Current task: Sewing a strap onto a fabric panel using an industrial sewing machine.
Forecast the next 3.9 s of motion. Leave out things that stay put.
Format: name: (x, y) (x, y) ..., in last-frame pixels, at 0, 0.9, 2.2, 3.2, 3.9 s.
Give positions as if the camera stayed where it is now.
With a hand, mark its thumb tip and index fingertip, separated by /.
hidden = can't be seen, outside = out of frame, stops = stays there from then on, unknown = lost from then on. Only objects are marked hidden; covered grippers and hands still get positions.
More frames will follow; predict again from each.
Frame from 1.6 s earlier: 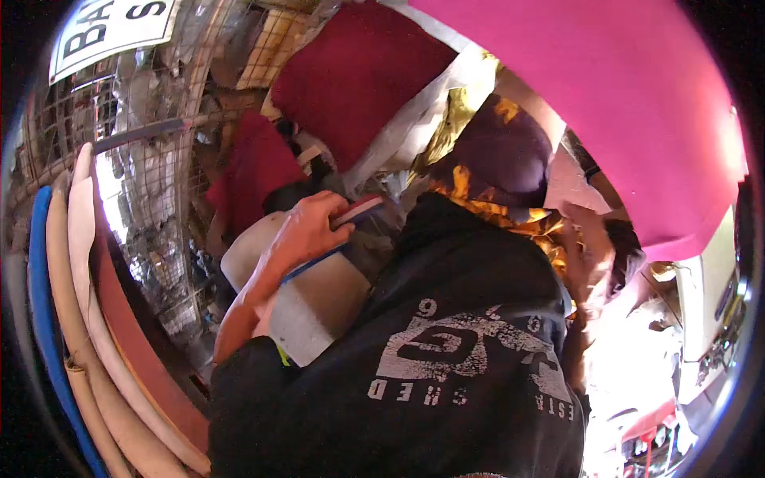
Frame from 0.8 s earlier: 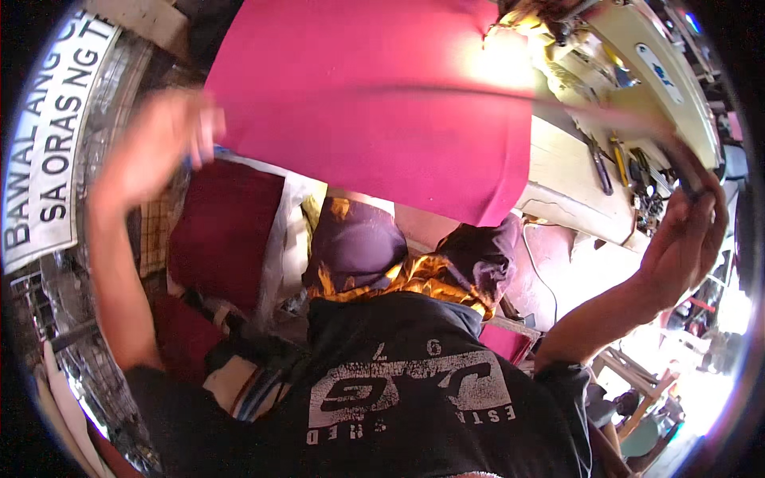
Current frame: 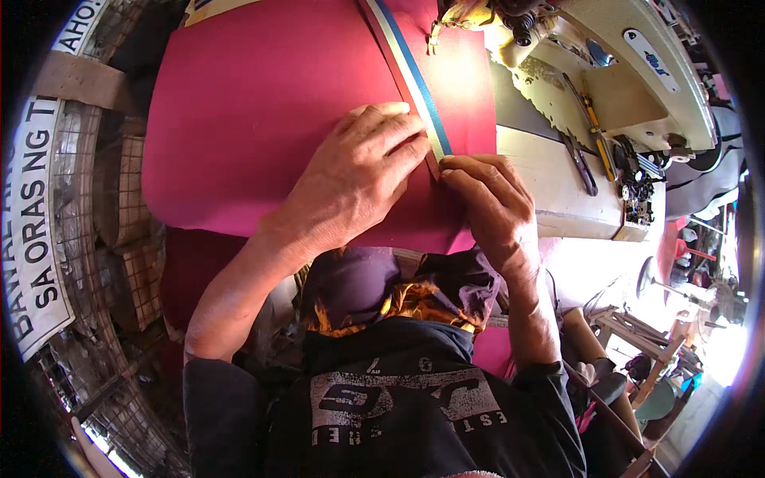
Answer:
red, white and blue striped strap: (400, 60) (405, 74) (401, 66) (389, 36) outside
left hand: (398, 165)/(425, 143) (399, 187)/(423, 152) (414, 201)/(431, 166) (394, 180)/(433, 156) (410, 168)/(430, 147)
right hand: (459, 200)/(451, 169) (472, 201)/(463, 168) (460, 182)/(478, 161) (456, 197)/(443, 158) (451, 169)/(452, 155)

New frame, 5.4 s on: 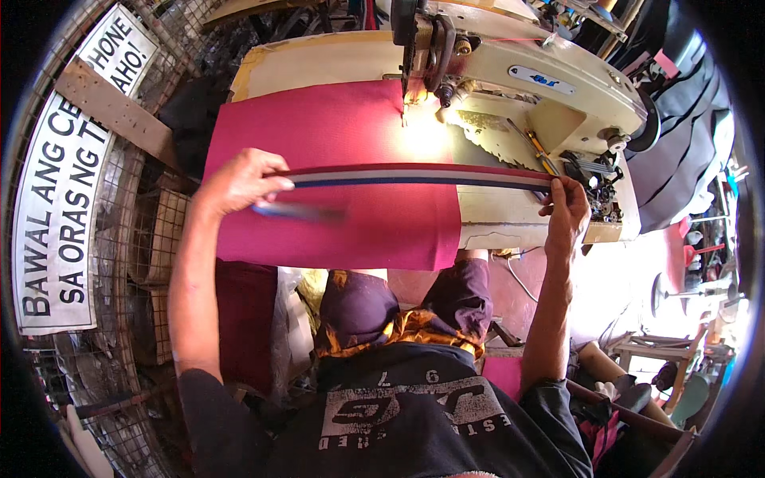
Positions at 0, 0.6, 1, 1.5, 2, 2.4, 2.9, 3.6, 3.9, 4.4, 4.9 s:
red, white and blue striped strap: (371, 176) (385, 173) (374, 170) (217, 125) (299, 118) (302, 123) (312, 130) (327, 145) (332, 147) (314, 129) (309, 124)
left hand: (292, 185)/(286, 188) (232, 180)/(225, 176) (221, 180)/(219, 174) (119, 66)/(112, 56) (387, 207)/(396, 195) (386, 221)/(387, 209) (385, 228)/(384, 214) (387, 223)/(383, 217) (390, 221)/(381, 219) (386, 221)/(382, 210) (372, 225)/(388, 205)
right hand: (557, 179)/(553, 179) (550, 185)/(550, 185) (559, 190)/(560, 187) (359, 86)/(358, 84) (427, 203)/(423, 191) (417, 220)/(408, 206) (417, 233)/(410, 208) (421, 232)/(409, 207) (416, 220)/(411, 204) (406, 202)/(407, 186) (410, 234)/(404, 205)

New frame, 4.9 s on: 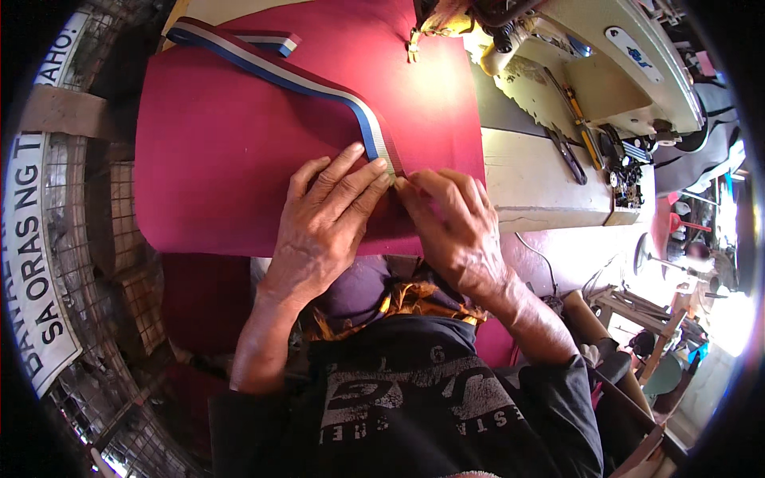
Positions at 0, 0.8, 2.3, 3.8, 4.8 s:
red, white and blue striped strap: (263, 65) (252, 60) (408, 280) (538, 119) (546, 133)
magenta fabric panel: (311, 131) (311, 131) (311, 131) (319, 132) (306, 85)
left hand: (364, 205)/(386, 178) (368, 199)/(380, 171) (424, 217)/(428, 195) (397, 83)/(386, 94) (385, 116)/(399, 86)
right hand: (417, 220)/(411, 181) (405, 223)/(399, 177) (443, 257)/(451, 202) (413, 129)/(406, 90) (403, 172)/(412, 109)

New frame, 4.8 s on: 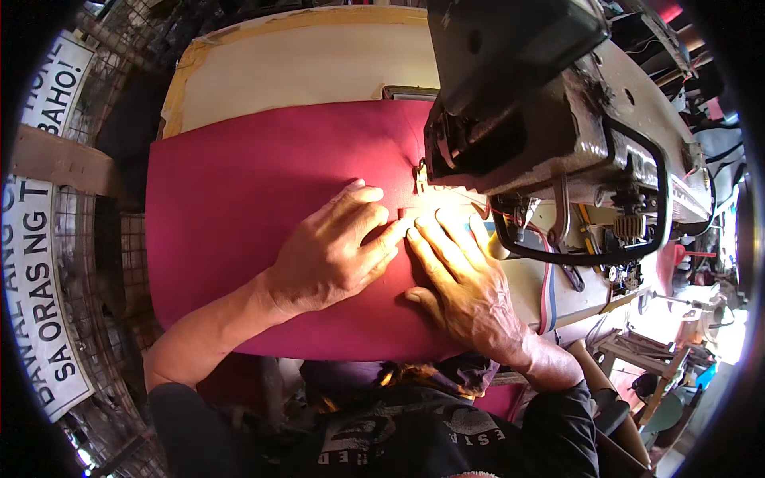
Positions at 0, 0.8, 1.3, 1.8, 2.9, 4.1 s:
red, white and blue striped strap: (546, 269) (539, 262) (538, 262) (539, 267) (490, 212) (550, 276)
magenta fabric panel: (311, 227) (312, 222) (313, 222) (320, 230) (334, 246) (330, 240)
left hand: (390, 250)/(405, 220) (386, 251)/(398, 225) (384, 252)/(402, 217) (388, 260)/(402, 205) (384, 260)/(409, 207) (382, 243)/(405, 190)
right hand: (405, 300)/(417, 237) (403, 287)/(418, 221) (403, 286)/(418, 222) (420, 277)/(433, 226) (447, 227)/(457, 218) (463, 190)/(468, 181)

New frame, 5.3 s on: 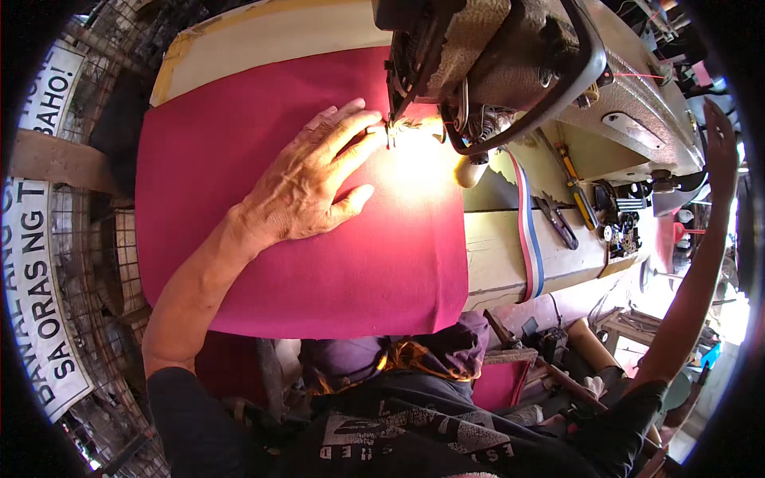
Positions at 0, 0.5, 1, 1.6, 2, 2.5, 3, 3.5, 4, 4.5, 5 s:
red, white and blue striped strap: (524, 203) (521, 202) (501, 188) (458, 193) (499, 141) (519, 126) (510, 107) (526, 119) stops
magenta fabric panel: (302, 197) (301, 198) (319, 215) (301, 206) (353, 230) (407, 230) (425, 212) (420, 222) stops
left hand: (360, 185)/(383, 131) (356, 184)/(380, 131) (350, 171)/(372, 129) (349, 171)/(373, 125) (391, 190)/(367, 138) (376, 199)/(382, 155) (398, 195)/(392, 152) (396, 199)/(388, 158) (379, 188)/(378, 133) (372, 176)/(384, 154) (367, 171)/(385, 156)
right hand: (708, 115)/(708, 97) (703, 135)/(706, 121) (495, 310)/(525, 282) (398, 345)/(377, 343) (511, 257)/(517, 254) (540, 189)/(547, 190) (545, 146)/(550, 134) (413, 201)/(410, 172) (413, 197)/(404, 159) stops

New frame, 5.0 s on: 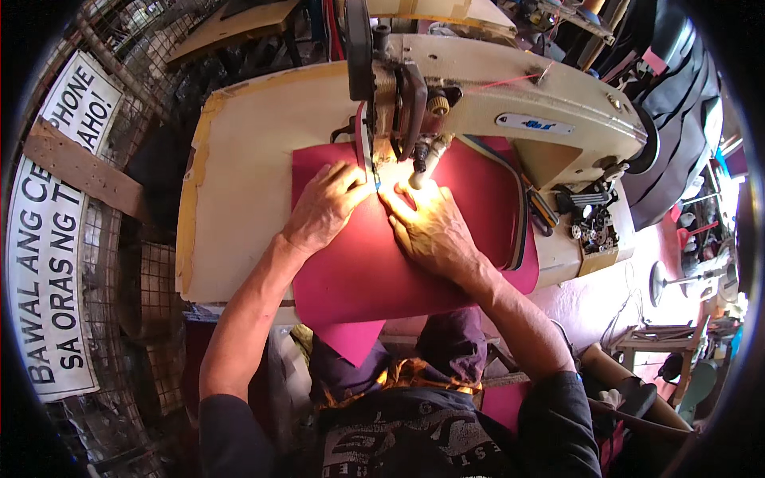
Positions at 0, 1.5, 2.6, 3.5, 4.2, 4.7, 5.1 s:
left hand: (361, 200)/(373, 188) (367, 217)/(376, 191) (367, 207)/(376, 179) (369, 201)/(371, 174) (365, 194)/(370, 169) stops
right hand: (398, 221)/(387, 192) (398, 241)/(393, 206) (630, 92)/(623, 80) (640, 109)/(636, 96) (495, 323)/(511, 296) (500, 306)/(514, 273) (506, 341)/(491, 310)

